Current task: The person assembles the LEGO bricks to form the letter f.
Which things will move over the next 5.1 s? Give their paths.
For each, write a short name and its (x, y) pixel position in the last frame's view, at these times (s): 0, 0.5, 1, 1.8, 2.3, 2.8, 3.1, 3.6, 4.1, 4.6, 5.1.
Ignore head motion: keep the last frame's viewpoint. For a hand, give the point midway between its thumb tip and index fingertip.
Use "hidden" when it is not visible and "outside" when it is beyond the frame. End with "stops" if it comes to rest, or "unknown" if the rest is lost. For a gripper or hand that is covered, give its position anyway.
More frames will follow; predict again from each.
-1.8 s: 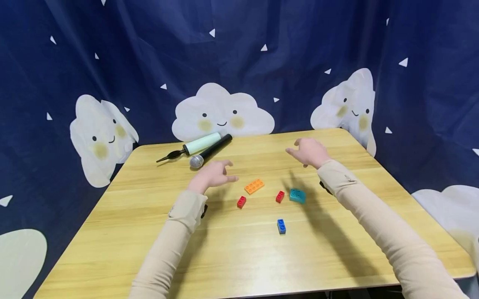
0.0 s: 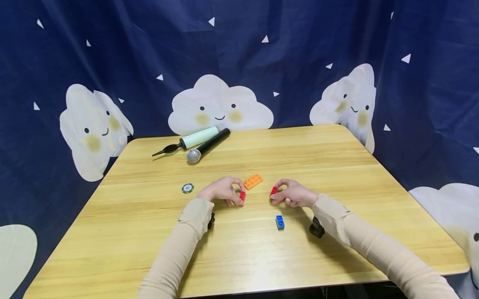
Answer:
small red LEGO brick: (242, 196) (247, 200) (247, 200) (246, 201) (250, 203) (261, 201) (260, 201) (260, 200) (257, 200) hidden hidden
small red LEGO brick: (274, 192) (251, 193) (247, 194) (246, 195) (250, 197) (262, 196) (261, 195) (260, 194) (257, 195) stops
flat orange LEGO plate: (253, 181) (253, 181) (253, 181) (253, 181) (253, 181) (253, 181) (252, 181) (248, 183) (255, 185) (259, 190) (259, 191)
left hand: (242, 201) (246, 203) (245, 202) (245, 202) (246, 204) (245, 187) (247, 185) (242, 184) (247, 188) (251, 193) (254, 193)
right hand: (272, 194) (249, 196) (245, 198) (244, 200) (249, 202) (258, 201) (257, 201) stops

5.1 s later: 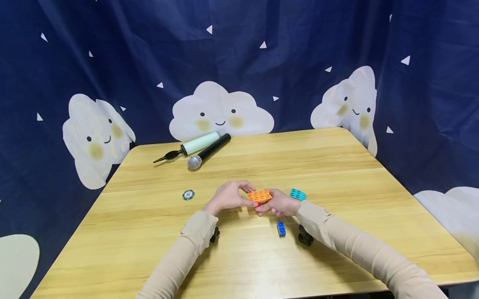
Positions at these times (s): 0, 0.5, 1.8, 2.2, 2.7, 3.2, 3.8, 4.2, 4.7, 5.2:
small blue LEGO brick: (281, 228) (281, 228) (281, 228) (277, 228) (261, 197) (256, 191) (256, 194) stops
right hand: (255, 206) (254, 207) (285, 222) (274, 233) (257, 202) (252, 195) (253, 196) (253, 198) stops

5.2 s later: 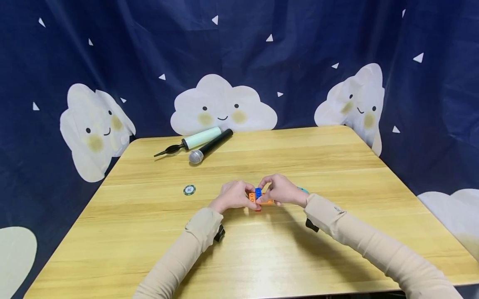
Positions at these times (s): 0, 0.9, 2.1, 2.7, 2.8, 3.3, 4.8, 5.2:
small red LEGO brick: (258, 210) (258, 211) (258, 207) (258, 208) (258, 208) (259, 203) stops
flat orange LEGO plate: (256, 199) (255, 199) (261, 195) (261, 195) stops
curved teal LEGO brick: (304, 191) (304, 191) (304, 191) (298, 194) (297, 193) (272, 177) (263, 176) (264, 178)
right hand: (257, 198) (257, 200) (271, 190) (297, 201) (295, 199) (271, 184) (261, 185) (261, 184)

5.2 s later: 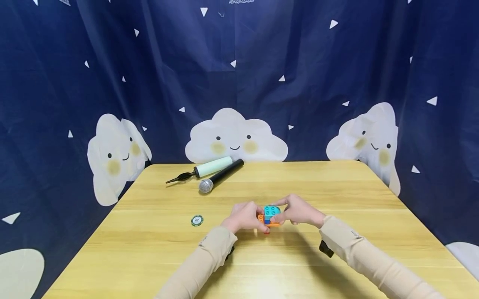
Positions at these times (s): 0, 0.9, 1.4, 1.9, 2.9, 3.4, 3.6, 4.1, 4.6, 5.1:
small red LEGO brick: (266, 232) (267, 231) (266, 231) (266, 232) (266, 232) (266, 233) (267, 235) (270, 247) (274, 268) (273, 270)
small red LEGO brick: hidden hidden hidden hidden hidden (266, 229) (268, 229) (270, 239) (273, 257) (273, 259)
flat orange LEGO plate: (270, 223) (274, 224) (272, 225) (270, 222) (262, 218) (269, 225) (271, 223) (272, 232) (274, 250) (276, 252)
small blue LEGO brick: (267, 221) (267, 220) (266, 220) hidden hidden (266, 223) (268, 219) (270, 227) (271, 244) (271, 246)
curved teal LEGO brick: (272, 212) (271, 212) (271, 212) (272, 213) (271, 212) (271, 213) (273, 210) (275, 219) (277, 237) (276, 239)
left hand: (266, 228) (266, 222) (266, 221) (266, 221) (265, 222) (260, 226) (261, 224) (264, 236) (265, 255) (266, 255)
right hand: (269, 215) (268, 216) (270, 215) (270, 221) (269, 217) (274, 225) (276, 225) (279, 239) (281, 256) (281, 255)

